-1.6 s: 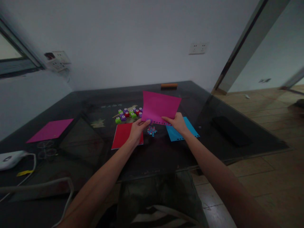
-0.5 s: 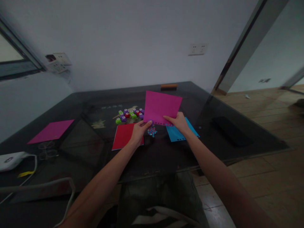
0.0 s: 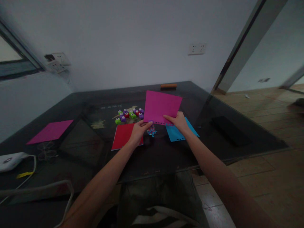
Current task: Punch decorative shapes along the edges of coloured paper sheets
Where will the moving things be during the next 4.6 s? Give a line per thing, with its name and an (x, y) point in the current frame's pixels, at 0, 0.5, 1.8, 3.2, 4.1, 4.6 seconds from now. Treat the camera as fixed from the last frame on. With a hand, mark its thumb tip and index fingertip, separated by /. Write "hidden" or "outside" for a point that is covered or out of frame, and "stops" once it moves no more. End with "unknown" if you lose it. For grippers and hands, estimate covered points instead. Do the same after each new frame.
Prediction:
pink punched paper sheet: (162, 108) (164, 106) (166, 104) (200, 102) (200, 102) (191, 107)
purple craft punch: (151, 124) (151, 125) (150, 126) (167, 108) hidden hidden
left hand: (152, 122)/(152, 120) (154, 126)/(152, 123) (151, 130)/(153, 123) (169, 112)/(169, 109) (175, 111)/(178, 109) (166, 115)/(168, 112)
right hand: (164, 116)/(165, 114) (166, 114)/(167, 113) (168, 112)/(168, 110) (197, 112)/(198, 110) (198, 111)/(199, 110) (194, 113)/(193, 112)

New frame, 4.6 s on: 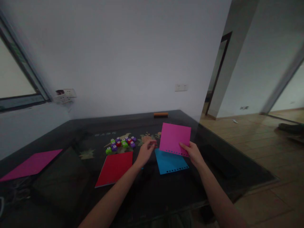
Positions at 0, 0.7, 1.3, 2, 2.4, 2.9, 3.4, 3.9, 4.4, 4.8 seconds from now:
pink punched paper sheet: (175, 139) (168, 153) (171, 157) stops
left hand: (155, 145)/(157, 142) (155, 156)/(153, 147) (157, 160)/(160, 155) (160, 165)/(161, 158) (160, 165)/(162, 158) (160, 167)/(162, 159) (160, 167)/(162, 159) (154, 156)/(157, 151) (109, 152)/(111, 151) (112, 157)/(115, 154)
right hand: (180, 144)/(179, 142) (176, 146)/(176, 144) (177, 150)/(178, 148) (178, 151)/(178, 148) (178, 151)/(178, 149) (178, 151)/(178, 147) (180, 150)/(179, 146) (181, 150)/(178, 147) (170, 146)/(168, 144) (130, 151)/(130, 150)

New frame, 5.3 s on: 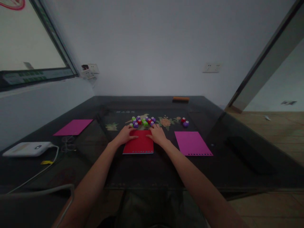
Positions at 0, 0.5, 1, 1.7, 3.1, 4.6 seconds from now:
red paper sheet: (139, 142) (139, 140) (139, 138) (140, 123) (129, 111) (127, 111)
left hand: (138, 137)/(137, 130) (137, 135)/(136, 129) (133, 127)/(132, 126) (135, 125)/(137, 125) (131, 122)/(130, 127) (131, 122)/(130, 126)
right hand: (146, 135)/(149, 131) (147, 135)/(148, 128) (148, 132)/(149, 125) (150, 124)/(149, 124) (159, 117)/(156, 119) (150, 124)/(152, 121)

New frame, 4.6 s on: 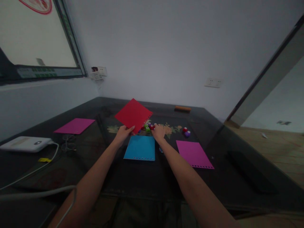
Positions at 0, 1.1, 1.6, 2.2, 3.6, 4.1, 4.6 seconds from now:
red paper sheet: (134, 115) (140, 119) (140, 118) (157, 119) (159, 123) (159, 123) (162, 124)
red craft punch: (152, 127) (153, 127) (156, 124) (173, 136) (170, 139) (170, 139) (169, 142)
left hand: (136, 127)/(134, 130) (138, 129)/(137, 134) (139, 130)/(138, 134) (156, 132)/(154, 138) (160, 136)/(159, 140) (160, 136)/(160, 141) (162, 138)/(161, 140)
right hand: (153, 130)/(155, 127) (152, 129)/(154, 127) (154, 126)/(155, 125) (170, 140)/(171, 134) (170, 138)/(169, 137) (170, 138)/(168, 137) (166, 141)/(167, 138)

